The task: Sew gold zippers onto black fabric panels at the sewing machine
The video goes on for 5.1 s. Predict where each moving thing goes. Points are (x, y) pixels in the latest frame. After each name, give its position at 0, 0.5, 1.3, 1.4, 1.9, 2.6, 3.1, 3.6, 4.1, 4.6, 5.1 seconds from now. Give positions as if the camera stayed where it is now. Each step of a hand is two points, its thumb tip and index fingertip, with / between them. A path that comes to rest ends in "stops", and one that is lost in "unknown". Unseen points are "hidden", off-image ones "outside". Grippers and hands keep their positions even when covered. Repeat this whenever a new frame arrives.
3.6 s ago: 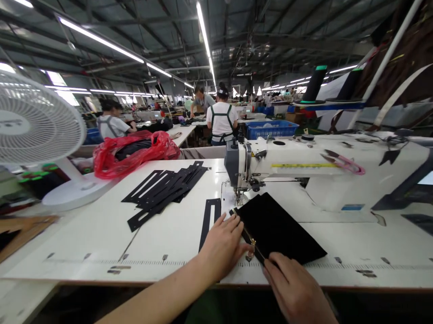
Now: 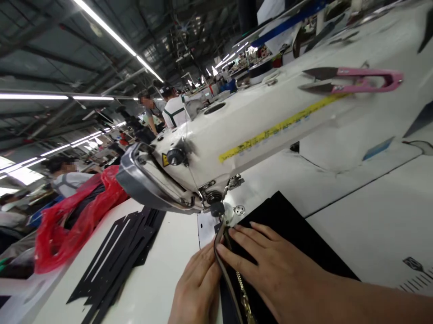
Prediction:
black fabric panel with gold zipper: (288, 238) (289, 245) (269, 225) (268, 221) (258, 211) (260, 214) (268, 216) (272, 217) (265, 203) (265, 200) (258, 195)
black slotted zipper frame strip: (234, 283) (234, 288) (221, 268) (220, 263) (210, 250) (212, 256) (223, 255) (222, 271) (222, 254) (221, 237) (219, 233)
left hand: (221, 275)/(228, 250) (222, 272)/(230, 251) (222, 238)/(227, 232) (221, 235)/(226, 230) (219, 232)/(225, 225) (221, 233)/(227, 229) (223, 231)/(228, 227) (225, 249)/(230, 241) (223, 238)/(228, 230) (221, 235)/(226, 227) (219, 234)/(225, 228)
right hand: (249, 284)/(220, 248) (253, 270)/(223, 251) (248, 246)/(219, 232) (247, 242)/(220, 230) (247, 238)/(214, 224) (248, 242)/(214, 229) (248, 236)/(220, 223) (255, 251)/(221, 235) (248, 234)/(219, 221) (239, 222)/(215, 212) (234, 229)/(222, 214)

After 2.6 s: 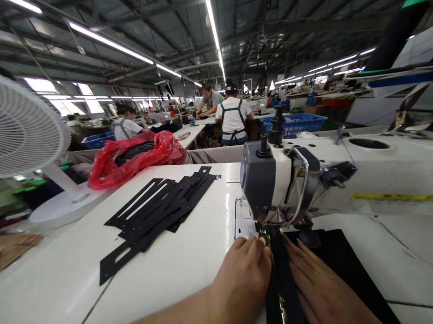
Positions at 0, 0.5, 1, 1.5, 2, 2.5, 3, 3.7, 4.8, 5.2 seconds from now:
black fabric panel with gold zipper: (335, 268) (339, 274) (352, 281) (339, 258) (337, 253) (327, 242) (327, 241) (326, 248) (326, 254) (329, 248)
black slotted zipper frame strip: (282, 283) (284, 284) (286, 296) (283, 280) (280, 263) (278, 255) (281, 253) (276, 251) (280, 254) (279, 255)
left hand: (271, 257)/(272, 254) (269, 255)/(273, 253) (270, 276)/(277, 271) (267, 262)/(272, 256) (259, 255)/(267, 250) (258, 253)/(265, 250) (257, 267)/(263, 261) (256, 264)/(265, 259) (264, 266)/(272, 261) (262, 268)/(273, 257)
right hand: (302, 286)/(273, 250) (298, 278)/(274, 247) (306, 300)/(279, 262) (301, 276)/(274, 244) (292, 256)/(268, 231) (282, 260)/(271, 236) (282, 245)/(278, 248) (279, 239)/(275, 244) (284, 236)/(288, 246) (284, 227)/(283, 235)

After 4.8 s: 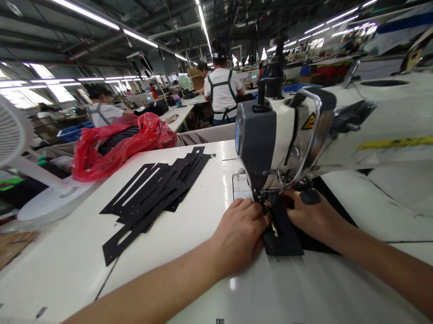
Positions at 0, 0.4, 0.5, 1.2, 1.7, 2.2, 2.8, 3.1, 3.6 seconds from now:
black fabric panel with gold zipper: (321, 212) (324, 206) (325, 206) (332, 215) (327, 207) (326, 200) (321, 194) stops
black slotted zipper frame strip: (277, 218) (277, 218) (276, 217) (274, 216) (274, 213) (273, 205) (270, 201) stops
left hand: (264, 229)/(271, 224) (262, 231)/(272, 221) (262, 234)/(272, 221) (274, 243)/(276, 238) (272, 232)/(273, 229) (269, 224)/(270, 220) (265, 215)/(266, 212) (263, 213)/(262, 214) (262, 212)/(262, 214)
right hand: (281, 202)/(285, 210) (281, 194)/(280, 202) (286, 208)/(280, 208) (307, 245)/(280, 234) (304, 235)/(278, 227) (297, 219)/(275, 220) (289, 206)/(274, 208) (285, 203)/(279, 208) (285, 201)/(280, 206)

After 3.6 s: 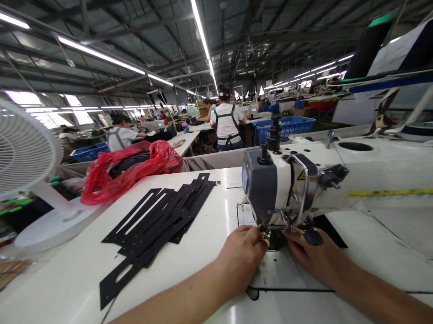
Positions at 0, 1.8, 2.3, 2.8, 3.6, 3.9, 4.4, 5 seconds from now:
black fabric panel with gold zipper: (325, 229) (366, 287) (360, 303) (339, 314) (342, 304) (336, 288) (339, 314) (328, 302)
black slotted zipper frame strip: (274, 236) (317, 237) (325, 251) (323, 250) (332, 247) (329, 243) (323, 238) (322, 233)
left hand: (267, 249)/(267, 250) (278, 313)/(293, 285) outside/(352, 309) (273, 268)/(275, 261) (263, 253)/(270, 249) (267, 253)/(270, 248) (269, 252)/(272, 249) (264, 246)/(268, 248)

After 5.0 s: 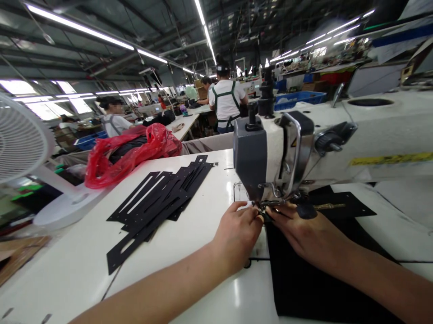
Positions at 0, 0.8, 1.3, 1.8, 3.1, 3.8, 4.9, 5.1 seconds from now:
black fabric panel with gold zipper: (318, 270) (321, 241) (322, 245) (312, 280) (320, 264) (324, 269) (325, 276) (325, 274)
black slotted zipper frame strip: (319, 208) (318, 206) (282, 244) (294, 258) (274, 264) (277, 269) (286, 284) (288, 282)
left hand: (258, 222)/(262, 223) (257, 217)/(260, 220) (263, 262)/(265, 251) (268, 272)/(272, 255) (262, 268)/(266, 268) (258, 245)/(259, 247) (268, 244)/(274, 237) (270, 243)/(276, 236)

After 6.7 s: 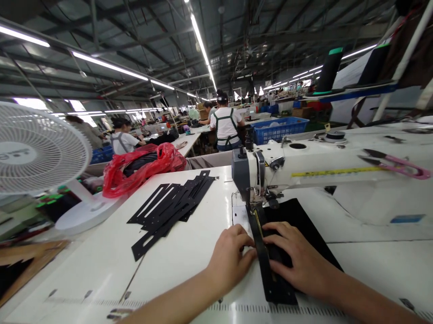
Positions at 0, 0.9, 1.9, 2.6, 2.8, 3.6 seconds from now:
black fabric panel with gold zipper: (298, 238) (299, 238) (300, 247) (298, 236) (299, 233) (291, 219)
black slotted zipper frame strip: (268, 252) (267, 252) (263, 247) (266, 254) (266, 248) (261, 232)
left hand: (252, 249)/(257, 250) (259, 262)/(266, 254) unknown
right hand: (271, 260)/(263, 246) (282, 267)/(270, 254) (286, 285)/(266, 279) (272, 247)/(262, 227) (270, 249)/(261, 227) (266, 223)/(254, 212)

